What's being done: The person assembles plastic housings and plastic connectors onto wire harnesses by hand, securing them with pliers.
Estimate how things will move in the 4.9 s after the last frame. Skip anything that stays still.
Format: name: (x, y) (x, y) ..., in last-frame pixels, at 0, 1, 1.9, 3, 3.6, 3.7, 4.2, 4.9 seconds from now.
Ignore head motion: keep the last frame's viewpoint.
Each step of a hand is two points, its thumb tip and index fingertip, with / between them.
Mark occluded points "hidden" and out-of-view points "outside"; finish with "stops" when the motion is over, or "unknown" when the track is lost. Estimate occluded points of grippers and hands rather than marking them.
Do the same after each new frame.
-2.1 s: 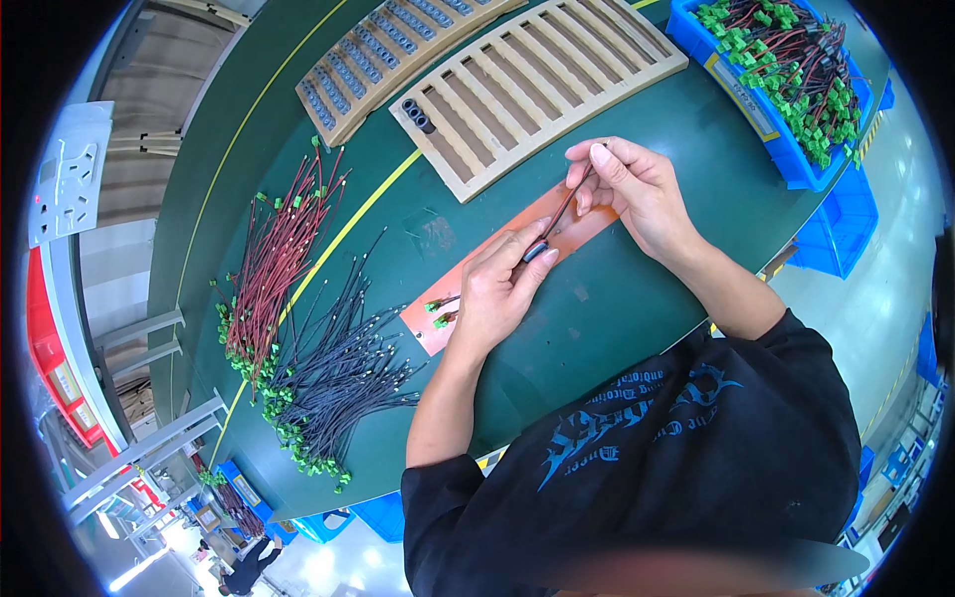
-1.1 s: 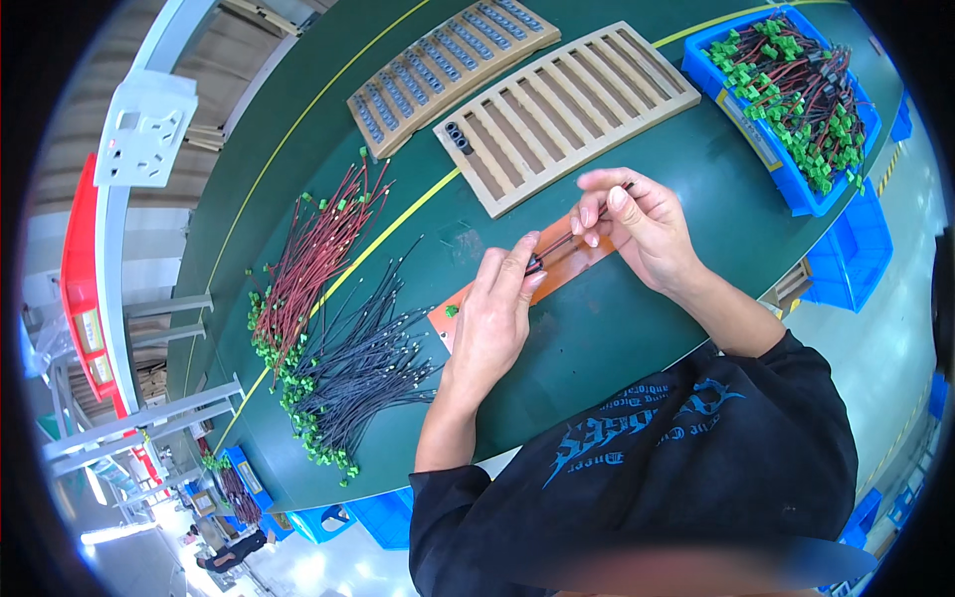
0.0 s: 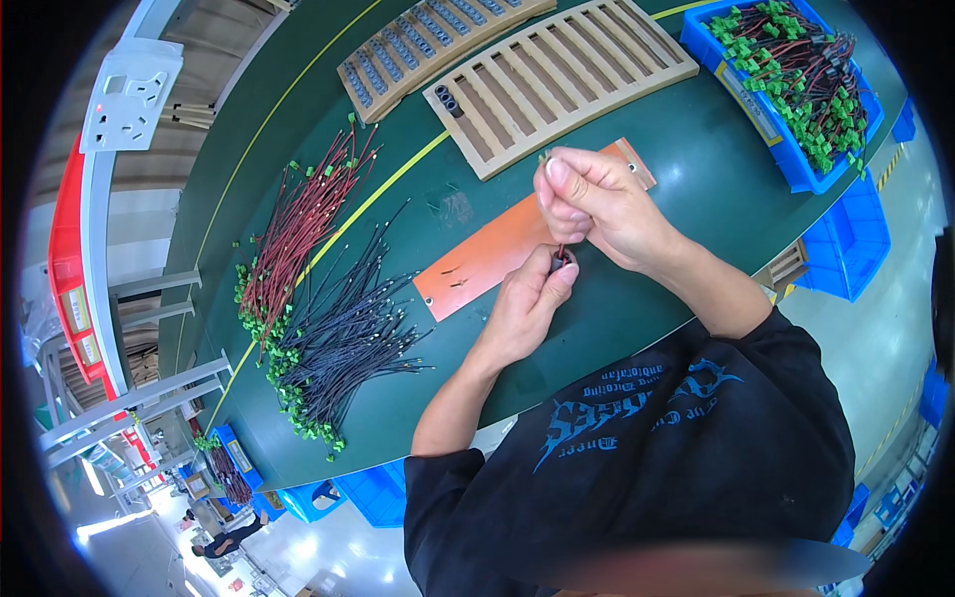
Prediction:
red and black wire harness with ring and green connectors: (563, 258) (579, 264) (818, 62) hidden hidden hidden hidden hidden
small dark cylindrical ring: (455, 110) (455, 110) (455, 110) (455, 110) (455, 71) (456, 74) (456, 78) (452, 86)
left hand: (569, 270)/(569, 271) (582, 272)/(602, 275) (581, 308)/(582, 255) (609, 289)/(610, 273) (585, 267)/(581, 260) (484, 244)/(483, 235) (271, 239)/(269, 225) (245, 227)/(241, 224)
right hand: (556, 159)/(553, 203) (567, 176)/(575, 186) (812, 12)/(787, 18) (673, 4)/outside (461, 78)/(464, 63) (465, 72)/(468, 57) (463, 81)/(464, 69) (463, 87)/(465, 75)

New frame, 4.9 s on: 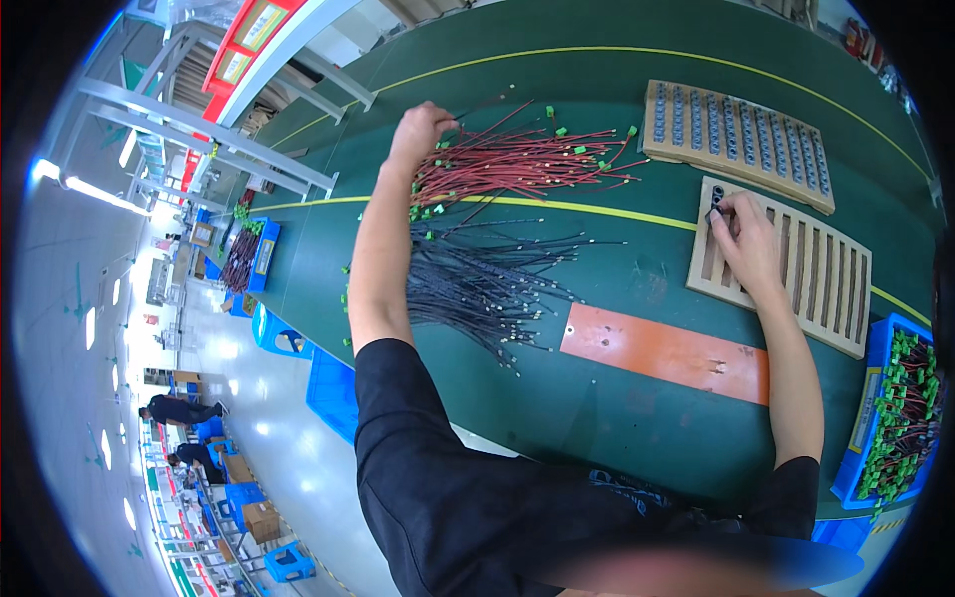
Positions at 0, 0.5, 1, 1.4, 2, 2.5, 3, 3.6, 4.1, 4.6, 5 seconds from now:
small dark cylindrical ring: (718, 212) (719, 211) (723, 208) (718, 211) (718, 208) (758, 205) (759, 268) (747, 358) (759, 342) (760, 346) (727, 356)
red wire with green connector: (452, 118) (387, 104) (414, 138) (470, 209) (327, 187) (391, 132) (678, 331) (680, 340) (683, 333) (680, 337) (678, 350)
black wire with green connector: hidden hidden hidden (477, 216) (347, 190) (396, 130) (678, 335) (680, 344) (683, 337) (681, 340) (679, 352)
left hand: (451, 124)/(449, 117) (399, 114)/(398, 111) (407, 162)/(408, 152) (469, 223)/(469, 216) (331, 178)/(333, 175) (388, 154)/(394, 146) (659, 334)/(665, 326) (666, 346)/(668, 339) (667, 340)/(672, 331) (666, 341)/(669, 334) (670, 353)/(674, 344)
right hand: (718, 216)/(726, 208) (719, 210)/(726, 205) (722, 210)/(728, 202) (719, 211)/(727, 204) (719, 209)/(726, 201) (750, 205)/(750, 196) (739, 349)/(713, 328) (724, 352)/(758, 306) (772, 338)/(760, 311) (768, 341)/(762, 319) (731, 352)/(730, 317)

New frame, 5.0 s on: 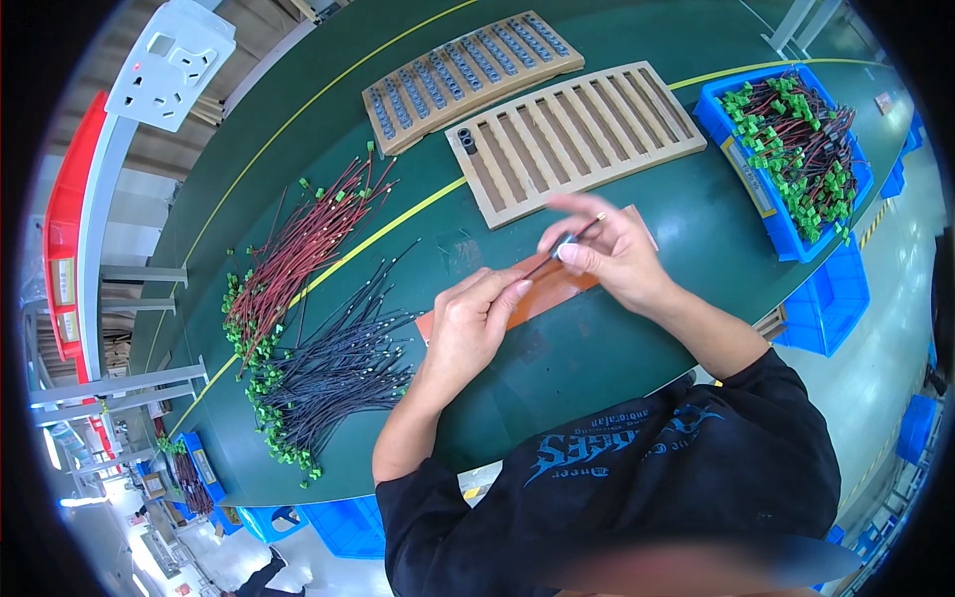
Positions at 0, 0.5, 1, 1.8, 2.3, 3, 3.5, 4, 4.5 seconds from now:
small dark cylindrical ring: (564, 245) (607, 189) (517, 301) (508, 288) stops
red wire with green connector: (525, 275) (549, 244) (565, 254) (547, 260) (543, 260) (554, 254) (577, 260) (546, 262) (561, 257)
black wire with green connector: (528, 276) (551, 247) (566, 257) (548, 255) stops
left hand: (521, 283)/(520, 273) (499, 302)/(500, 294) (489, 330)/(492, 323) (447, 319)/(443, 304) (465, 337)/(447, 326) (455, 334)/(449, 324) (444, 328)/(447, 321) (445, 326)/(441, 315) (435, 324)/(435, 313)
right hand: (571, 237)/(549, 210) (619, 184)/(588, 172) (531, 284)/(509, 290) (514, 281)/(498, 285) (510, 281)/(494, 284) (511, 281)/(493, 286) (510, 285)/(493, 289) (504, 290)/(490, 297) (504, 293)/(490, 296)

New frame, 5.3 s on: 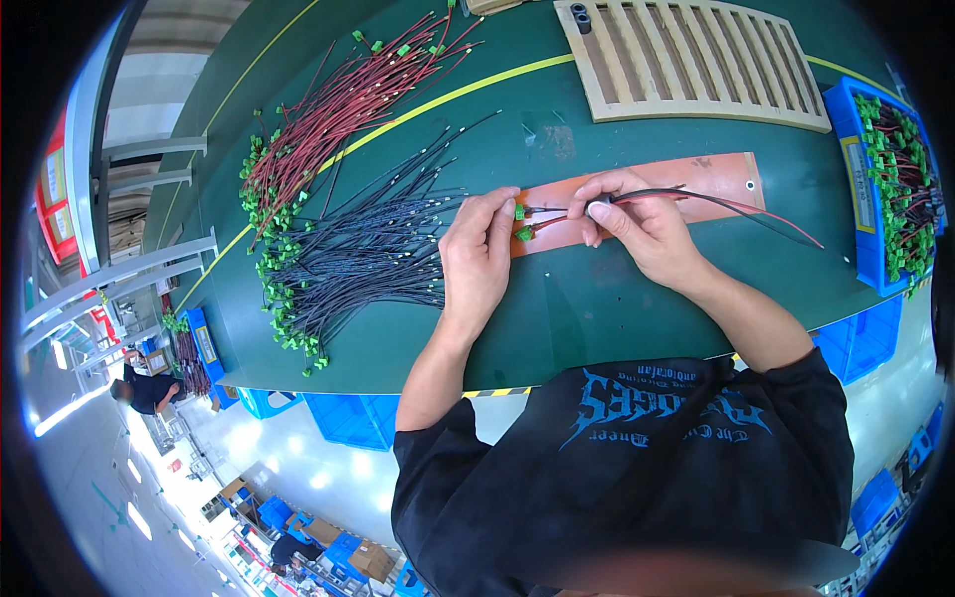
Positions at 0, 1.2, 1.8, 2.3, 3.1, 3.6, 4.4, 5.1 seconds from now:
small dark cylindrical ring: (597, 204) hidden (589, 191) (609, 225) (665, 156) (664, 153) (663, 162) (663, 168)
red wire with green connector: (671, 193) (542, 126) (542, 158) (573, 191) (682, 134) (687, 145) (687, 150) (683, 167)
black wire with green connector: (657, 191) hidden (538, 153) (567, 191) (680, 138) (685, 149) (685, 154) (682, 172)
left hand: (508, 206)/(512, 191) (573, 199)/(608, 162) (454, 105)/(450, 82) (583, 139)/(586, 122) (620, 149)/(623, 137) (622, 153)/(619, 149) (637, 174)/(633, 164) (636, 182)/(632, 176)
right hand: (596, 209)/(578, 194) (584, 204)/(585, 192) (580, 203)/(574, 191) (612, 229)/(614, 210) (674, 152)/(677, 139) (678, 153)/(692, 150) stops

